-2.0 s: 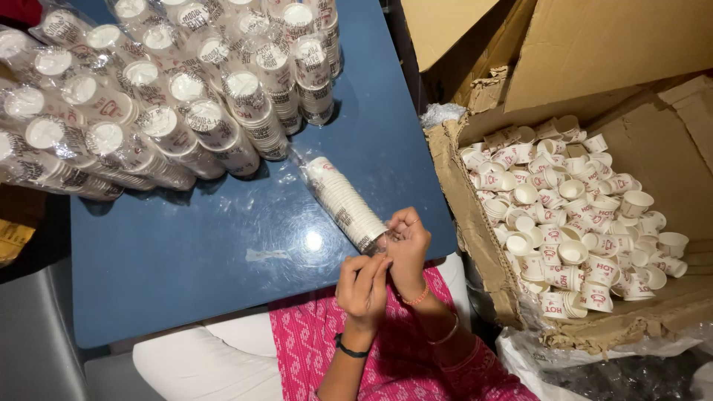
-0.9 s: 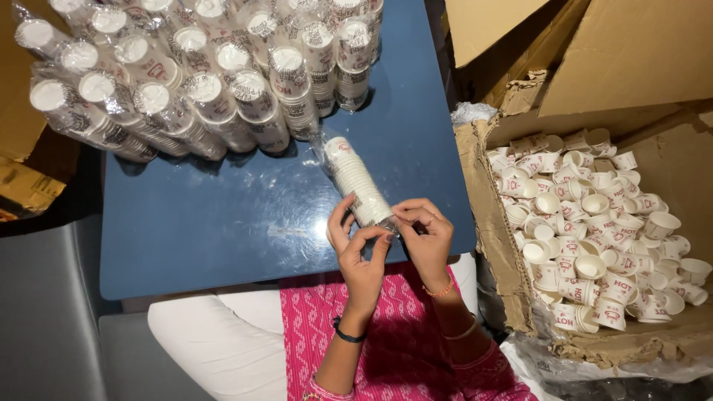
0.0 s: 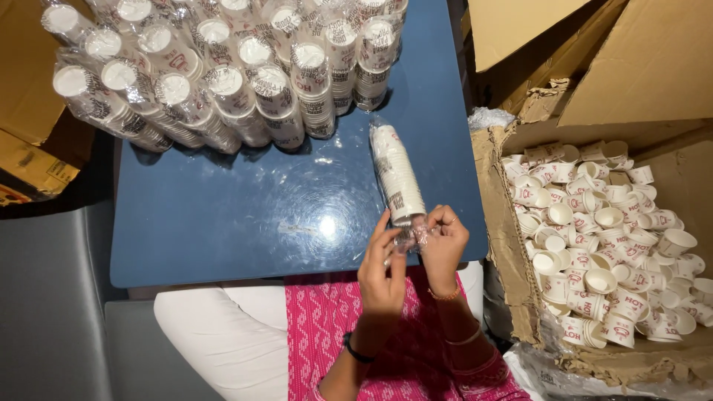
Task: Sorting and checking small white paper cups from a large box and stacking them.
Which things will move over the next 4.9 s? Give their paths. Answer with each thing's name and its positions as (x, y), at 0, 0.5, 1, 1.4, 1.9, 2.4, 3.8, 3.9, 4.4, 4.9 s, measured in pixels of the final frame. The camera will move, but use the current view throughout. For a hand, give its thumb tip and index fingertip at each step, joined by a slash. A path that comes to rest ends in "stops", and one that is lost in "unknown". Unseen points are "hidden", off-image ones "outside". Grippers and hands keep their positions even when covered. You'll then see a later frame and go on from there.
plastic-wrapped sleeve of paper cups: (397, 175) (378, 164) (386, 182) (373, 183) (390, 189) (351, 197) (131, 151) stops
left hand: (399, 248)/(397, 229) (378, 214)/(367, 201) (392, 229)/(381, 228) (391, 223)/(378, 231) (399, 228)/(379, 218) (378, 229)/(334, 196) (189, 184)/(99, 182) (258, 191)/(188, 175) (480, 226)/(457, 184) (478, 213)/(463, 175)
right hand: (418, 217)/(427, 228) (413, 225)/(403, 213) (409, 220)/(416, 199) (403, 223)/(403, 200) (414, 221)/(419, 213) (401, 223)/(405, 196) (420, 265)/(412, 252) (447, 275)/(440, 261) (634, 196)/(652, 181) (557, 182)/(561, 184)

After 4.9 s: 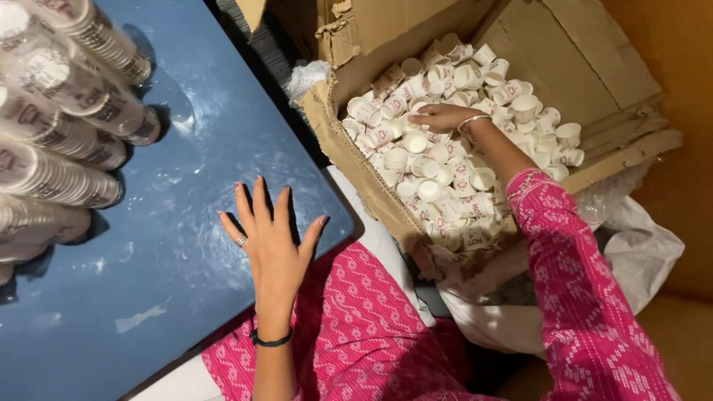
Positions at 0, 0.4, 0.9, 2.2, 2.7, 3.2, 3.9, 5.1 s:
bunch of white paper cups: hidden hidden (423, 167) (403, 197) (271, 221) (281, 221) (279, 227) (279, 221)
white paper cup: hidden hidden hidden hidden (253, 274) (214, 294) (185, 287) hidden
white paper cup: hidden hidden hidden (409, 153) (271, 187) (290, 182) (285, 185) (284, 182)
left hand: (323, 219)/(286, 190) (320, 214)/(289, 190) (320, 219)/(289, 194) (344, 263)/(315, 215) (262, 288)/(221, 257) (242, 302)/(193, 294) (249, 294)/(185, 286) (239, 284)/(185, 270)
right hand: (411, 120)/(421, 115) (416, 139)/(424, 143) (434, 175)/(415, 147) (396, 226)/(394, 172) (266, 257)/(258, 202) (269, 250)/(274, 198) stops

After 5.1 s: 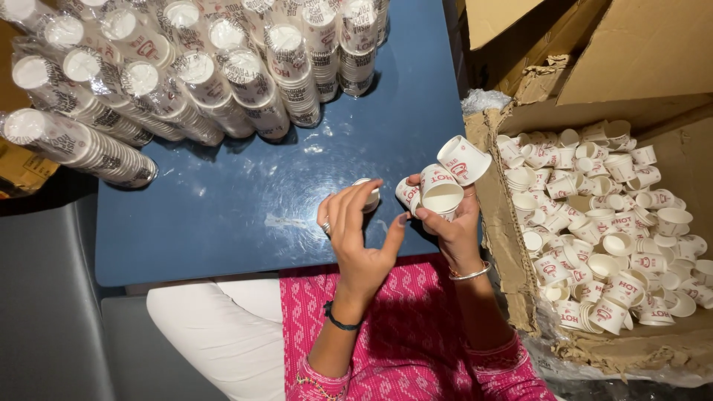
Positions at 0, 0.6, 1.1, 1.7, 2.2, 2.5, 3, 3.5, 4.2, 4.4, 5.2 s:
bunch of white paper cups: (440, 187) (432, 200) (424, 198) (425, 196) (426, 201) (427, 201) (426, 200) (427, 202) (432, 199) (433, 197) (420, 226)
white paper cup: (463, 159) (442, 166) (374, 182) hidden hidden hidden hidden hidden hidden hidden hidden
white paper cup: hidden hidden (422, 183) (424, 181) (415, 194) (415, 195) (359, 190) (328, 186) (356, 192) (351, 190) hidden
left hand: (406, 215)/(377, 183) (453, 182)/(424, 144) (390, 193)/(377, 164) (389, 201)/(363, 172) (434, 218)/(425, 183) (432, 219)/(422, 182) (379, 211)/(311, 172) (353, 192)/(309, 169) (378, 201)/(346, 174) (373, 200)/(340, 173) (407, 268)/(366, 224)
right hand: (419, 209)/(440, 167) (420, 221)/(429, 183) (417, 217)/(431, 166) (416, 215)/(431, 166) (413, 221)/(429, 178) (412, 221)/(430, 180) (414, 215)/(422, 188) (419, 210)/(426, 189) (430, 200)/(432, 170) (431, 199)/(434, 170) (433, 239)/(424, 205)

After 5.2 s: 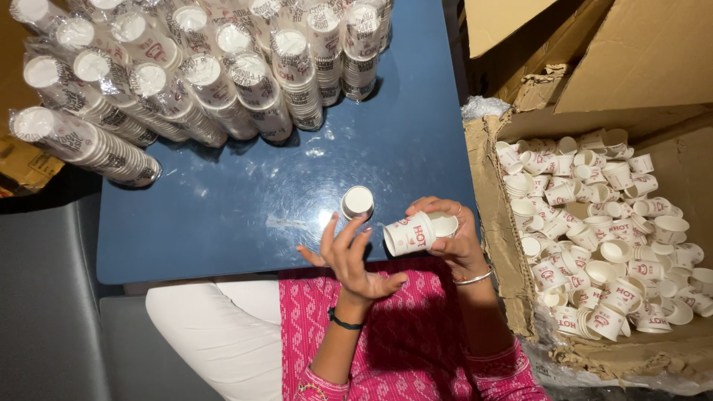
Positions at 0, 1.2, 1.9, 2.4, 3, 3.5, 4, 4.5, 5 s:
bunch of white paper cups: (421, 232) (422, 233) (423, 236) (430, 232) (433, 225) (430, 228) (438, 222) (437, 214) (417, 220)
short stack of white paper cups: (356, 205) (356, 205) (356, 205) (356, 205) (368, 205) (374, 199) (373, 204) stops
white paper cup: (408, 235) (401, 239) (389, 246) (373, 230) (368, 203) hidden hidden hidden hidden
left hand: (407, 274)/(368, 229) (420, 256)/(397, 233) (410, 264)/(377, 239) (386, 245)/(350, 225) (383, 213)/(366, 194) (423, 245)/(400, 209) (390, 211)/(362, 189) (390, 218)/(366, 187) (389, 220)/(369, 190)
right hand: (434, 245)/(425, 211) (425, 253)/(416, 219) (425, 260)/(422, 224) (442, 248)/(433, 208) (449, 230)/(434, 200) (443, 235)/(427, 206) (448, 219)/(433, 187) (441, 210)/(441, 195) (400, 239)/(423, 210)

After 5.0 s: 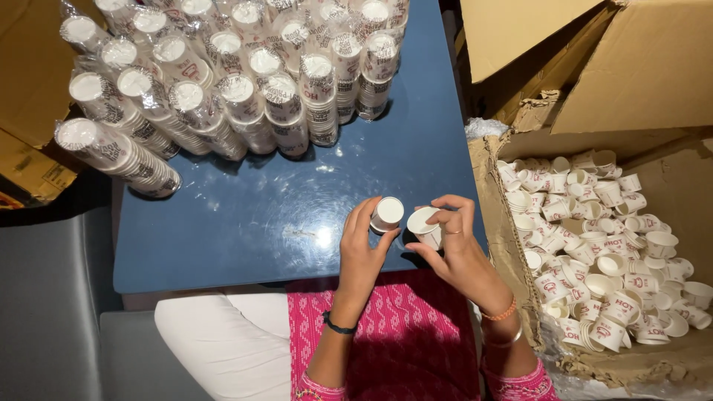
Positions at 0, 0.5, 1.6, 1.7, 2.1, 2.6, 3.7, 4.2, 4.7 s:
bunch of white paper cups: (427, 227) (394, 214) hidden hidden hidden hidden hidden hidden hidden
bunch of white paper cups: hidden hidden hidden hidden hidden hidden (509, 193) (511, 190) (612, 179)
right hand: (410, 246)/(433, 217) (391, 230)/(391, 195) (465, 185)/(479, 135) (526, 167)/(536, 139) (514, 182)/(519, 159) (506, 192)/(489, 164) (506, 208)/(507, 190) (507, 206)/(512, 190) (593, 184)/(600, 172)

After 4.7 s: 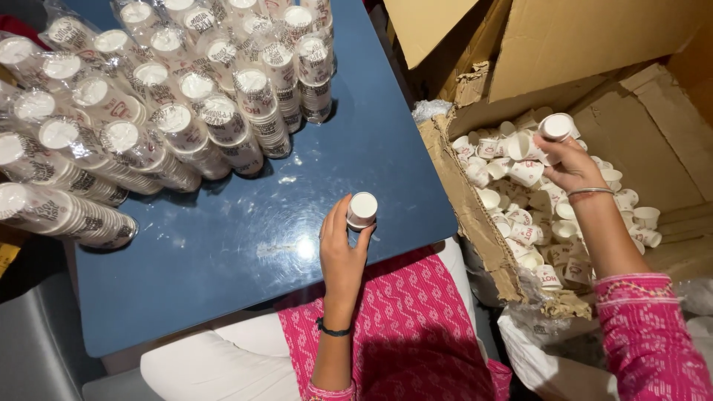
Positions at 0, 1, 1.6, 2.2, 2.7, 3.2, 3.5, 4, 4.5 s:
short stack of white paper cups: (361, 211) (357, 215) (357, 215) (376, 203) (380, 194) stops
bunch of white paper cups: (551, 136) (428, 210) (440, 198) (436, 192) (440, 196) (440, 199) (439, 198) (437, 198) (445, 192)
white paper cup: hidden (402, 234) (344, 206) (374, 203) hidden hidden hidden hidden hidden
white paper cup: hidden hidden (408, 214) (404, 205) (408, 214) (411, 220) (384, 220) (370, 202) hidden
left hand: (372, 226)/(348, 197) (413, 249)/(410, 221) (354, 217)/(318, 201) (389, 214)/(357, 194) (425, 230)/(389, 199) (426, 228)/(411, 215) (410, 237)/(385, 225) (398, 212)/(367, 195) (420, 236)/(392, 219)
right hand: (537, 144)/(540, 132) (423, 217)/(417, 199) (449, 198)/(438, 182) (442, 189)/(433, 175) (447, 195)/(427, 180) (445, 199)/(426, 185) (443, 197)/(433, 182) stops

